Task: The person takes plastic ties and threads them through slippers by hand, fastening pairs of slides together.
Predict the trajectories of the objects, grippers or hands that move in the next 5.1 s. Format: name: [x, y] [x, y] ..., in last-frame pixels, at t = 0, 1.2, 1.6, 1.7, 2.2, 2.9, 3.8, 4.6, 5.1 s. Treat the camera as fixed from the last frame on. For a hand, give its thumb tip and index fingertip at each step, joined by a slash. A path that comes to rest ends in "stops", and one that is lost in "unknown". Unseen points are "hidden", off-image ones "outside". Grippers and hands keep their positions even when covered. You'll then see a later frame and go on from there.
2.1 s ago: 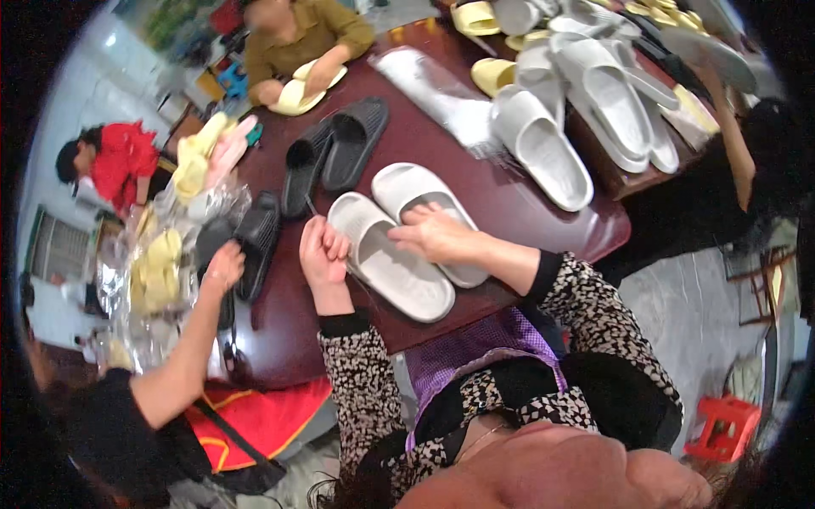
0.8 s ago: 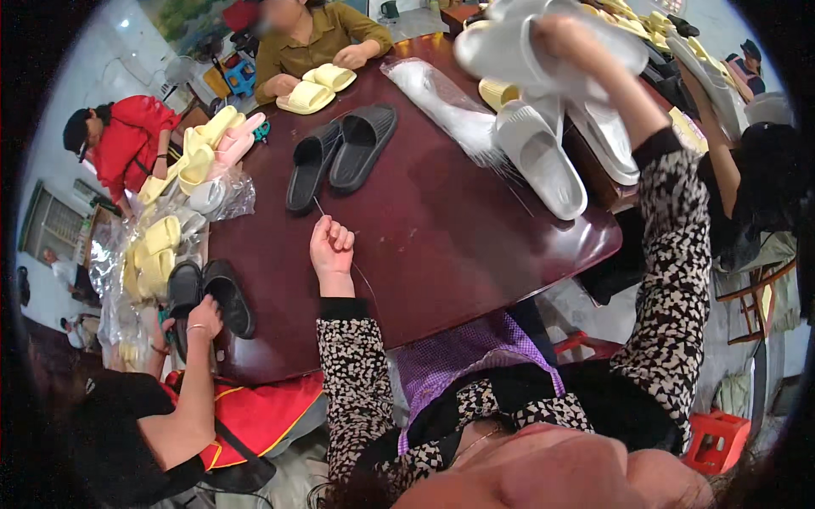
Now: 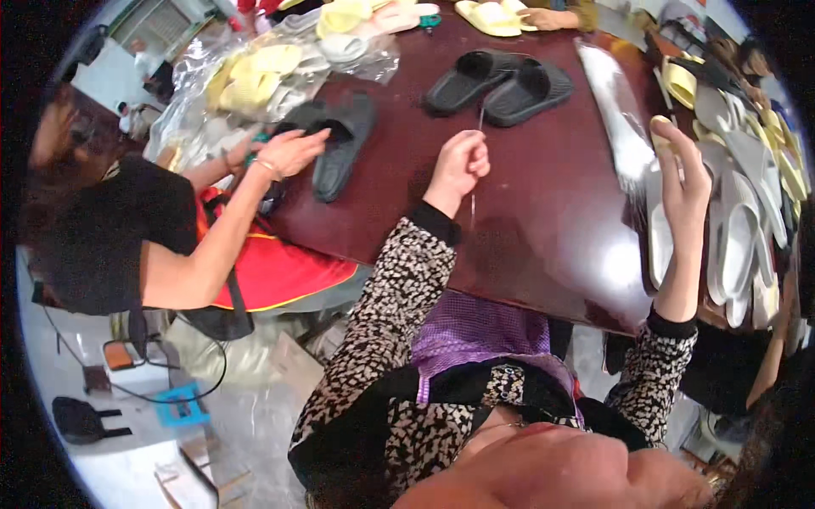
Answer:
thin clear plastic tie: [478, 165] [462, 177] [453, 166] [458, 170] [454, 173] [451, 174] [503, 162] [536, 198] [550, 207]
left hand: [477, 133]/[475, 141] [470, 140]/[466, 144] [462, 141]/[453, 151] [459, 138]/[448, 150] [455, 141]/[460, 147] [461, 142]/[458, 151] [503, 154]/[507, 161] [496, 16]/[535, 3] [333, 65]/outside

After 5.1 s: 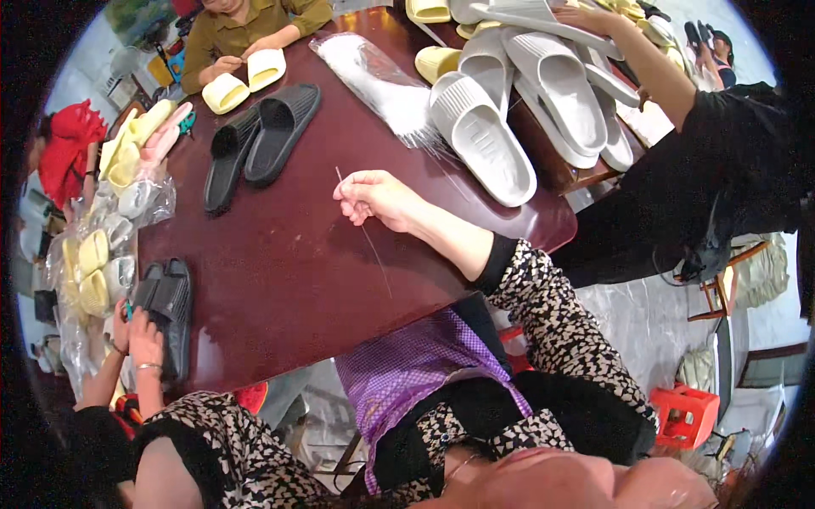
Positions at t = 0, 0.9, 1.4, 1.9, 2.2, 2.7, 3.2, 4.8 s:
thin clear plastic tie: [364, 229] [363, 230] [348, 227] [341, 231] [337, 235] [321, 239] [320, 240] [318, 206]
pair of light gray slides: [484, 125] [484, 125] [484, 125] [484, 125] [477, 119] [506, 106] [532, 87] [464, 88]
left hand: [84, 339]/[68, 258] [112, 450]/[55, 377] [350, 214]/[356, 212] [332, 209]/[342, 208] [328, 203]/[337, 203] [315, 208]/[324, 207] [312, 217]/[321, 215] [321, 205]/[330, 206]
right hand: [344, 189]/[340, 198] [346, 180]/[340, 187] [357, 160]/[350, 163] [440, 117]/[440, 103] [494, 116]/[501, 102] [522, 89]/[525, 83] [569, 80]/[566, 74] [361, 178]/[354, 169]

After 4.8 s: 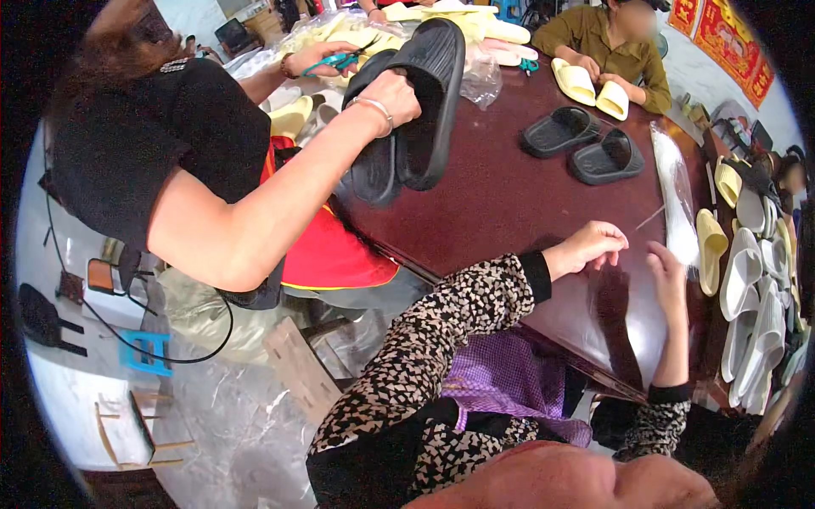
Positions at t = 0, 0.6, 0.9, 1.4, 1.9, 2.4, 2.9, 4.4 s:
thin clear plastic tie: [618, 239] [615, 242] [616, 255] [607, 264] [618, 288] [617, 289] [612, 249] [622, 253]
pair of black slides: [407, 112] [407, 112] [407, 112] [407, 112] [407, 112] [407, 112] [407, 112] [635, 277]
left hand: [622, 242]/[623, 249] [618, 243]/[620, 247] [619, 252]/[617, 256] [615, 273]/[614, 270] [618, 290]/[614, 295] [612, 291]/[610, 296] [608, 254]/[611, 254] [613, 253]/[623, 240]
right hand: [655, 256]/[653, 244] [657, 234]/[649, 230] [675, 245]/[667, 240] [687, 251]/[682, 242] [686, 253]/[680, 244] [679, 248]/[672, 242] [681, 252]/[675, 245] [665, 248]/[658, 251]

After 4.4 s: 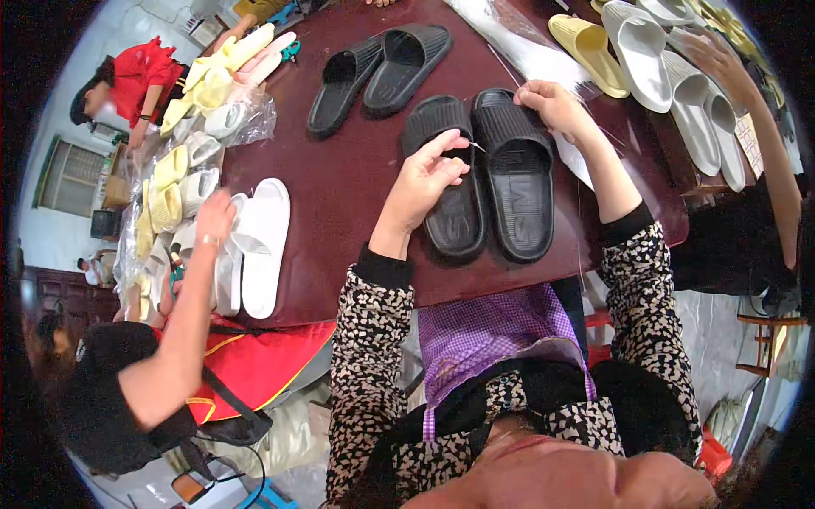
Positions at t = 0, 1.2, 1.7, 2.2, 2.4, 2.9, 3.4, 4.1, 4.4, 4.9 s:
thin clear plastic tie: [469, 148] [440, 163] [389, 152] [389, 172] [384, 170] [380, 190] [401, 191] [400, 171] [431, 176] [440, 177]
pair of black slides: [481, 176] [462, 165] [472, 162] [498, 147] [503, 139] [571, 91] [639, 54] [598, 53] stops
left hand: [457, 159]/[460, 134] [433, 132]/[445, 130] [389, 125]/[403, 120] [371, 129]/[386, 120] [366, 131]/[380, 123] [362, 153]/[373, 146] [384, 153]/[395, 149] [400, 158]/[411, 156] [431, 177]/[443, 180] [434, 183]/[442, 185]
right hand: [521, 94]/[517, 104] [481, 107]/[469, 106] [473, 157]/[470, 139] [485, 135]/[502, 135] [493, 125]/[507, 125] [561, 66]/[569, 68] [669, 50]/[672, 46] [450, 147]/[442, 137] [440, 159]/[433, 162] [448, 151]/[441, 158]

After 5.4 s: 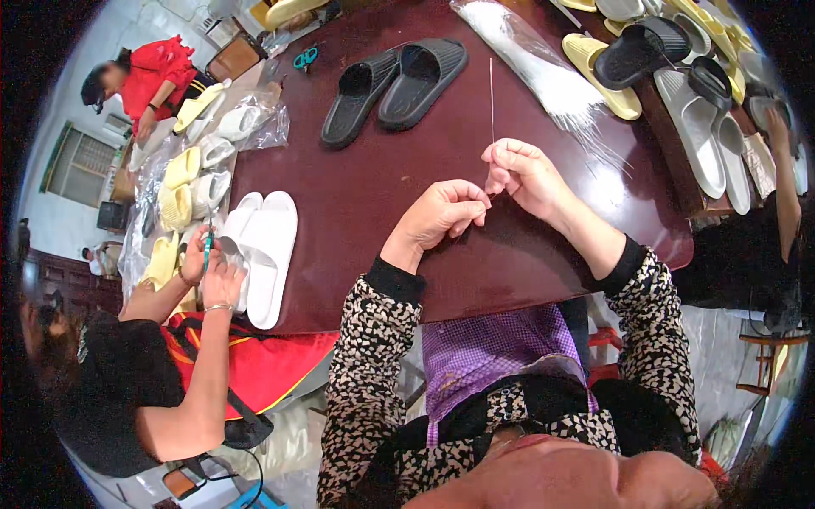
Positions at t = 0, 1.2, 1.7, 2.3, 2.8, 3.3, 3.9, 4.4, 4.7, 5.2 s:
thin clear plastic tie: [490, 185] [497, 192] [498, 195] [497, 196] [500, 199] [497, 214] [505, 209] [506, 222] [512, 209] [505, 206]
left hand: [484, 206]/[486, 204] [486, 199]/[488, 202] [486, 203]/[489, 204] [484, 205]/[487, 208] [456, 228]/[459, 230] [413, 282]/[411, 277] [409, 301]/[407, 297] [421, 288]/[421, 284] [415, 272]/[415, 268] [402, 281]/[401, 275]

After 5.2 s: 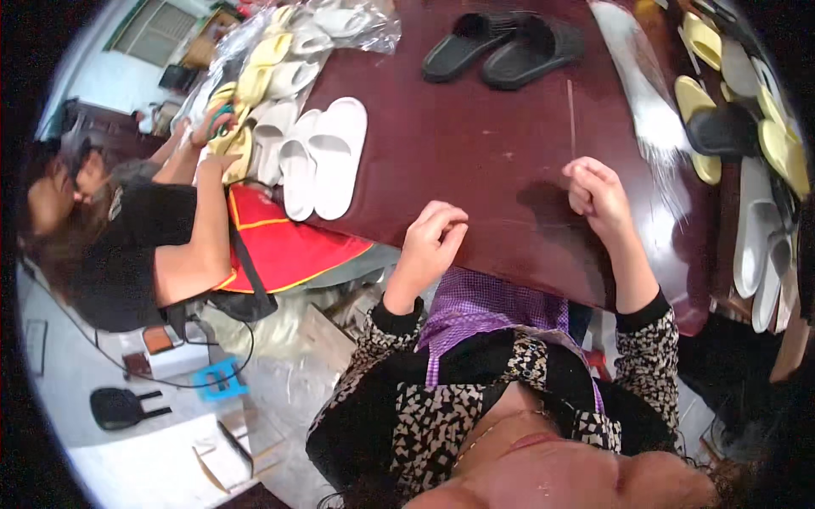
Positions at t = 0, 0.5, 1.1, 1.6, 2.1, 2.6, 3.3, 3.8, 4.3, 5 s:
thin clear plastic tie: [576, 204] [581, 193] [597, 179] [586, 189] [614, 155] [609, 159] [616, 220] [583, 259] [592, 241] [605, 155]
pair of white slides: [325, 157] [325, 157] [325, 157] [486, 143] [543, 190] [550, 185] stops
left hand: [459, 226]/[460, 220] [424, 209]/[422, 201] [439, 204]/[434, 188] [479, 146]/[473, 134] [542, 199]/[547, 184] [562, 212]/[570, 183] [569, 266]/[575, 261] [546, 274]/[549, 268] [549, 244]/[548, 239] [554, 195]/[547, 195]
right hand: [576, 167]/[569, 173] [579, 165]/[573, 173] [600, 152]/[592, 155] [583, 155]/[575, 159] [611, 149]/[605, 153] [617, 161]/[608, 161] [626, 195]/[619, 202] [596, 236]/[601, 241] [597, 218]/[605, 225] [621, 143]/[626, 151]

